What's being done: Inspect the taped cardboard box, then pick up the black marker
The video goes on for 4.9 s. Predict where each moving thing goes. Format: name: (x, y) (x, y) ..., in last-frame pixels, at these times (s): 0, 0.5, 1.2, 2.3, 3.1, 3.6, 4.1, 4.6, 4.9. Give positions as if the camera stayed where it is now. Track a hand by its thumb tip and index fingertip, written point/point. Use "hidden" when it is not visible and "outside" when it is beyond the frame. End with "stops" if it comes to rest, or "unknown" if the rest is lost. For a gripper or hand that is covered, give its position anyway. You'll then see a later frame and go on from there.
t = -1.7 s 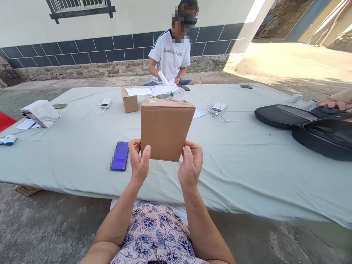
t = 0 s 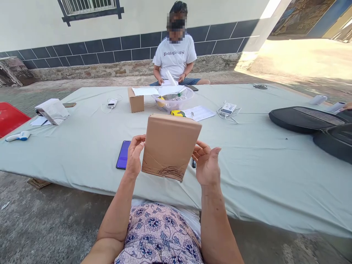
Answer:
taped cardboard box: (170, 147) (173, 145) (170, 141) (171, 135) (167, 145) (171, 140) (175, 141) (172, 149) (169, 146)
left hand: (143, 142)/(146, 139) (146, 140)/(150, 138) (150, 146)/(150, 136) (143, 138)/(146, 140) (145, 139)/(148, 138) (145, 139)/(149, 140) (145, 138)/(150, 145) (144, 138)/(151, 140) (146, 141)/(148, 142)
right hand: (223, 145)/(193, 140) (210, 145)/(191, 141) (198, 146)/(190, 139) (213, 146)/(186, 144) (210, 145)/(191, 138) (210, 147)/(189, 142) (215, 147)/(197, 137) (214, 146)/(194, 138) (195, 147)/(189, 140)

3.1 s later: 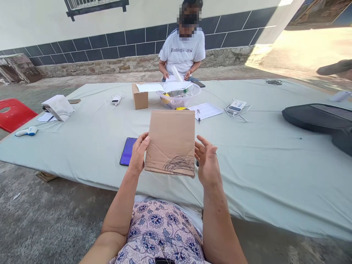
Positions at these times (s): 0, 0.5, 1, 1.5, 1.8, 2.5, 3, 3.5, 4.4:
taped cardboard box: (171, 142) (176, 138) (180, 139) (177, 147) (174, 144) (175, 137) (175, 141) (182, 130) (179, 141)
left hand: (149, 136)/(152, 135) (149, 136)/(153, 138) (149, 135)/(154, 142) (148, 135)/(155, 137) (150, 138)/(152, 139) (156, 150)/(156, 133) (144, 134)/(154, 132) (141, 136)/(151, 131) (159, 145)/(158, 130)
right hand: (217, 144)/(197, 136) (217, 146)/(194, 140) (223, 146)/(203, 136) (222, 145)/(201, 136) (201, 146)/(195, 138) (191, 146)/(194, 136) (222, 144)/(206, 133) (220, 152)/(211, 131) (200, 143)/(194, 132)

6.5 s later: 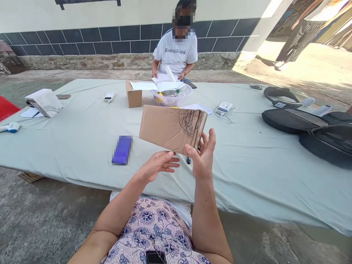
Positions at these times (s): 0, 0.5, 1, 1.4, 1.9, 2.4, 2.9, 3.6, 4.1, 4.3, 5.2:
taped cardboard box: (172, 130) (167, 153) (170, 157) (171, 156) (176, 155) (176, 145) (171, 144) (162, 134) (165, 135) stops
black marker: (189, 158) hidden hidden hidden hidden hidden hidden (192, 151) (174, 149) (158, 155) (155, 148)
left hand: (171, 145)/(174, 150) (153, 147)/(146, 123) (159, 145)/(155, 127) (160, 143)/(153, 126) (166, 152)/(153, 127) (173, 157)/(152, 125) (168, 155)/(150, 125) (156, 144)/(144, 120) (156, 152)/(145, 128) stops
right hand: (179, 145)/(207, 128) (188, 150)/(183, 132) (186, 140)/(180, 126) (184, 149)/(188, 129) (187, 145)/(205, 129) (169, 142)/(211, 123) (166, 141)/(204, 125) (190, 151)/(187, 151) (173, 164)/(172, 152) (158, 160)/(150, 155) (155, 153)/(148, 148)

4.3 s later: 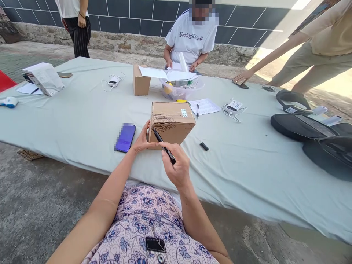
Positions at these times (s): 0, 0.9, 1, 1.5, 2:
black marker: (164, 146) (163, 139) (159, 143) (210, 141) (191, 145)
left hand: (160, 145)/(150, 120) (160, 144)/(151, 120) (159, 144)/(151, 120) (156, 144)/(149, 123) (118, 133)/(112, 132)
right hand: (164, 151)/(158, 145) (162, 144)/(156, 138) (161, 149)/(154, 143) (204, 146)/(205, 139) (186, 149)/(186, 145)

